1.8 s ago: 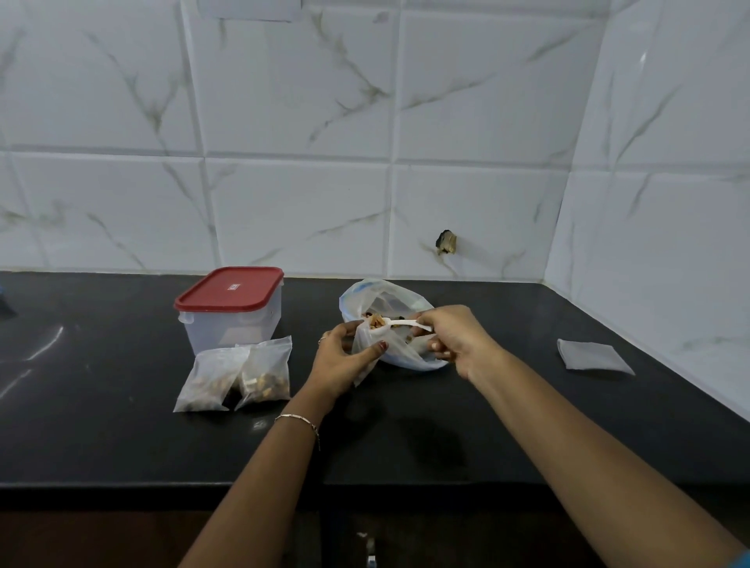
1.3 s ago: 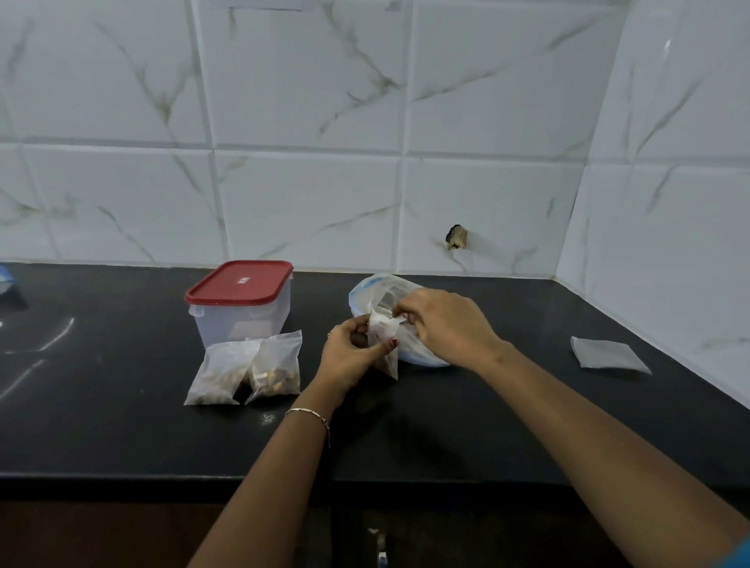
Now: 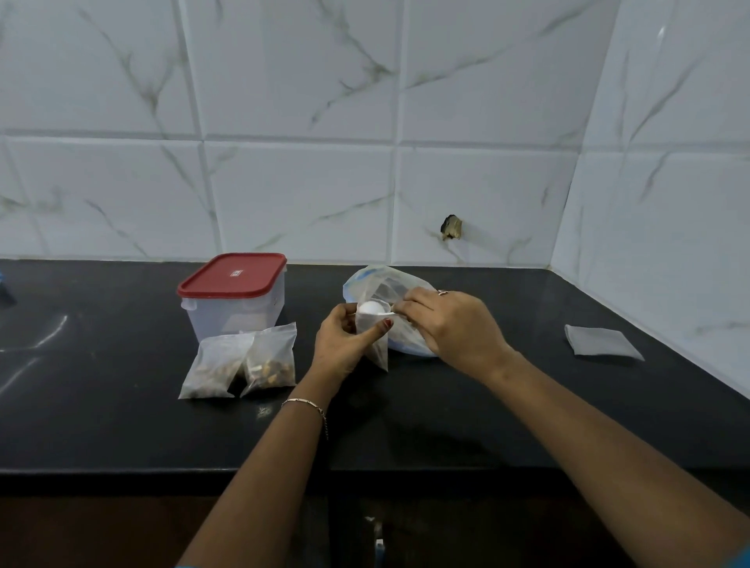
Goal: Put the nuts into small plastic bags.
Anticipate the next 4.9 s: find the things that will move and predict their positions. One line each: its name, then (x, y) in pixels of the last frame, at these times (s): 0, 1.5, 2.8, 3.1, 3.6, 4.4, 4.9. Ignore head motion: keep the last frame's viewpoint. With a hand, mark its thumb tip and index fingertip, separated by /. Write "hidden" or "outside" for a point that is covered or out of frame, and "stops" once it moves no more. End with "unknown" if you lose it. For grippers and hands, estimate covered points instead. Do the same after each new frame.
white plastic spoon: (384, 312) (422, 290) (419, 333) (461, 360) stops
left hand: (397, 321)/(366, 308) (394, 332)/(365, 307) (388, 359)/(377, 334) (393, 363)/(385, 339) (369, 322)/(363, 321) (362, 318)/(364, 321) (369, 322)/(369, 323)
right hand: (409, 313)/(399, 305) (448, 293)/(440, 290) (398, 325)/(393, 324) (405, 308)/(401, 306) (403, 314)/(401, 315) stops

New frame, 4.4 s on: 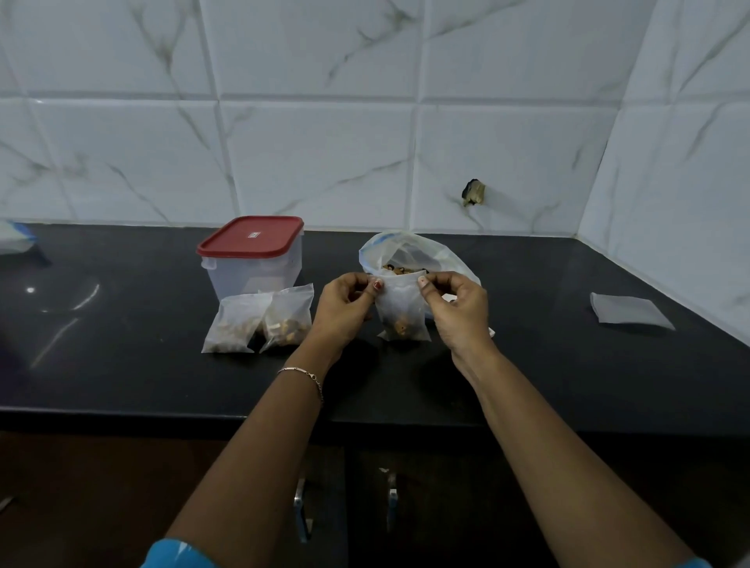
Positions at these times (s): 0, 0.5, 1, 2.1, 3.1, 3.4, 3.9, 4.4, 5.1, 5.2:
small clear plastic bag: (402, 308) (403, 307) (402, 309) (376, 306) (258, 332) stops
small clear plastic bag: (629, 310) (629, 310) (629, 310) (629, 310) (629, 310) (629, 310) (629, 310) (629, 311) (658, 347) (657, 348)
left hand: (379, 280)/(381, 283) (386, 284)/(386, 285) (387, 286)/(391, 286) (361, 278)/(369, 280) (244, 289)/(223, 265) (390, 266)/(377, 244) (576, 317)/(564, 302) (566, 316)/(570, 307) (574, 349)/(567, 336) (575, 350)/(567, 336)
right hand: (421, 277)/(420, 279) (423, 278)/(422, 279) (410, 286)/(409, 285) (396, 276)/(396, 279) (333, 284)/(330, 281) (490, 282)/(477, 273) (614, 336)/(629, 306) (599, 320)/(620, 327) (646, 353)/(631, 350) (645, 353)/(630, 352)

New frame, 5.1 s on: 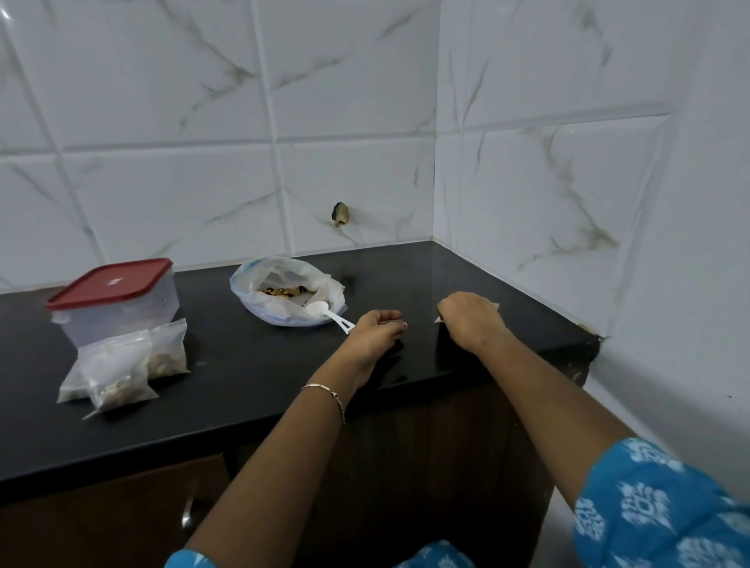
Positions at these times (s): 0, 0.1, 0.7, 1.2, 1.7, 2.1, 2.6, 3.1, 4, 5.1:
small clear plastic bag: (468, 310) (467, 311) (339, 294) (263, 341) (258, 335) (247, 322) (255, 320) (262, 326) (261, 325) (250, 315)
left hand: (405, 324)/(402, 316) (405, 324)/(402, 316) (323, 294)/(333, 300) (246, 322)/(250, 327) (238, 331)/(236, 339) (226, 325)/(224, 333) (252, 335)/(242, 333) (286, 343)/(258, 295) (281, 336)/(254, 297) (264, 304)/(258, 292)
right hand: (458, 316)/(451, 316) (458, 316)/(451, 318) (337, 319)/(333, 312) (250, 322)/(254, 320) (260, 340)/(256, 325) (265, 305)/(249, 314) (272, 311)/(259, 308) (266, 345)/(262, 315) (337, 322)/(348, 323) (283, 278)/(281, 287)

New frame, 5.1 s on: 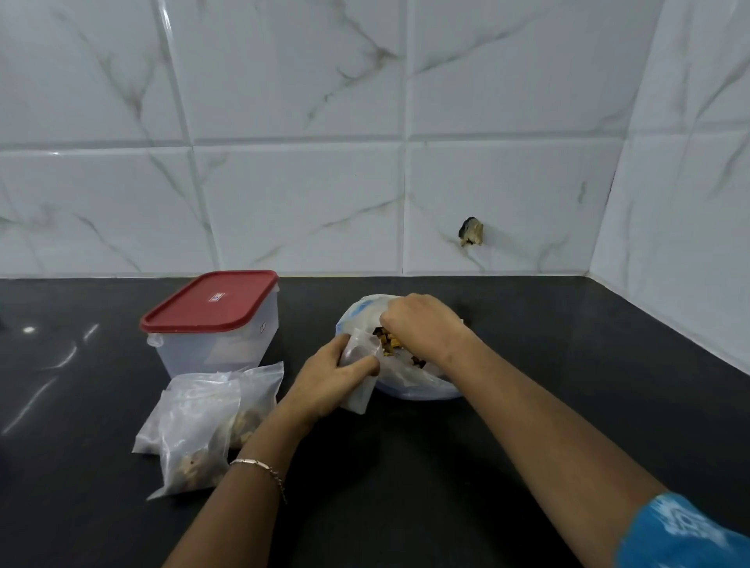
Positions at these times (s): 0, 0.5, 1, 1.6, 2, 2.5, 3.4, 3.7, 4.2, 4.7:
white plastic spoon: hidden (403, 325) (390, 337) (402, 347) (411, 357) (421, 356) (411, 327) (390, 333) (369, 344) (436, 340)
small clear plastic bag: (360, 369) (353, 379) (355, 382) (351, 372) (362, 376) (378, 385) (368, 365) (365, 359) (357, 364) (367, 369)
left hand: (381, 359)/(373, 339) (373, 370)/(361, 349) (373, 373)/(364, 355) (369, 362)/(360, 346) (378, 370)/(371, 351) (397, 379)/(395, 351) (383, 356)/(368, 331) (380, 352)/(364, 322) (384, 358)/(355, 328) (395, 352)/(350, 302)
right hand: (405, 319)/(399, 329) (421, 320)/(407, 319) (411, 335)/(391, 329) (415, 350)/(401, 339) (429, 357)/(409, 350) (426, 356)/(410, 353) (438, 326)/(423, 331) (411, 323)/(388, 325) (406, 353)/(401, 344) (442, 324)/(440, 329)

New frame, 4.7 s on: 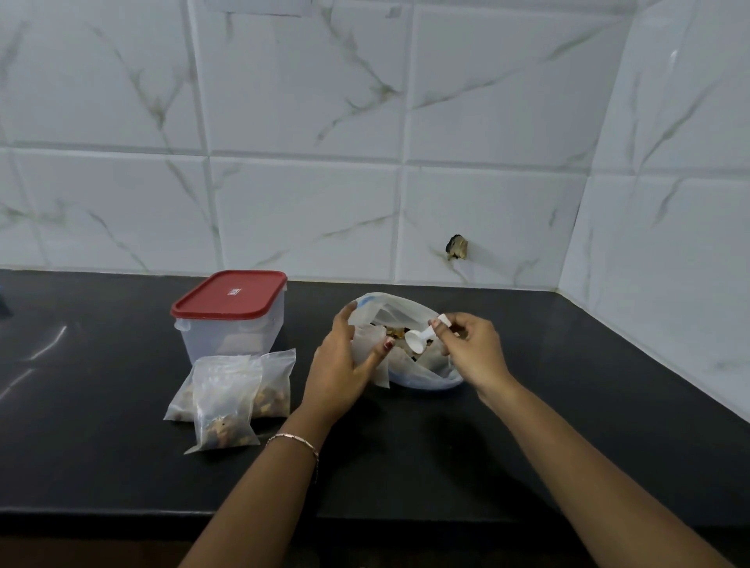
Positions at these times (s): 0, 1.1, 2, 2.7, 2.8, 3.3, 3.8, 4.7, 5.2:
white plastic spoon: (428, 334) (380, 329) (405, 340) (386, 333) (389, 337) (421, 339) (416, 350) (407, 338) (417, 331)
small clear plastic bag: (370, 355) (373, 375) (377, 379) (392, 388) (393, 389) (393, 389) (395, 389) (383, 374) (379, 373)
left hand: (395, 340)/(357, 299) (378, 373)/(362, 388) (383, 379)/(373, 376) (398, 394)/(391, 388) (398, 393)/(389, 391) (400, 394)/(393, 389) (399, 392)/(393, 386) (387, 372)/(388, 357) (395, 372)/(372, 342)
right hand: (433, 321)/(430, 325) (388, 324)/(371, 323) (417, 339)/(408, 337) (388, 329)/(379, 323) (391, 333)/(382, 326) (422, 339)/(418, 333) (433, 345)/(419, 343) (423, 339)/(414, 339) (437, 337)/(424, 334)

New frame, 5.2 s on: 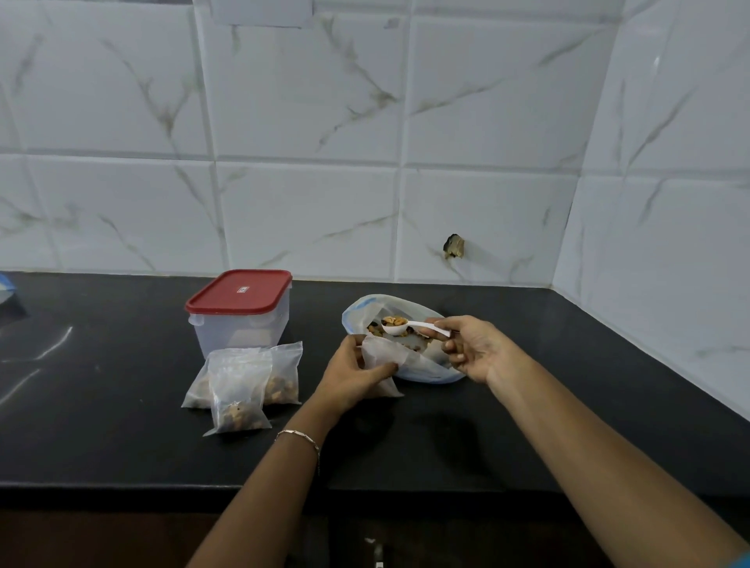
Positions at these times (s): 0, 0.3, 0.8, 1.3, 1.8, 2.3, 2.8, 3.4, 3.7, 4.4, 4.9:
white plastic spoon: (416, 324) (415, 339) (393, 348) (384, 342) (390, 336) (399, 331) (435, 326) (414, 344) (406, 347) (419, 357) (414, 328)
small clear plastic bag: (381, 364) (381, 362) (379, 363) (374, 360) (379, 359) (374, 365) (368, 362) (366, 366) (366, 367) (384, 373) (375, 367)
left hand: (396, 363)/(374, 335) (398, 360)/(388, 344) (407, 375)/(380, 340) (394, 361)/(374, 334) (402, 360)/(375, 316) (400, 367)/(380, 345) (390, 356)/(376, 344) (383, 360)/(367, 348) (382, 361)/(367, 349) (405, 372)/(391, 356) (396, 363)/(385, 348)
right hand: (435, 329)/(422, 327) (431, 340)/(419, 338) (403, 337)/(390, 335) (399, 335)/(386, 333) (411, 333)/(393, 331) (422, 326)/(409, 321) (445, 321)/(435, 317) (428, 337)/(416, 334) (419, 341)/(409, 338) (417, 352)/(415, 354) (437, 335)/(422, 332)

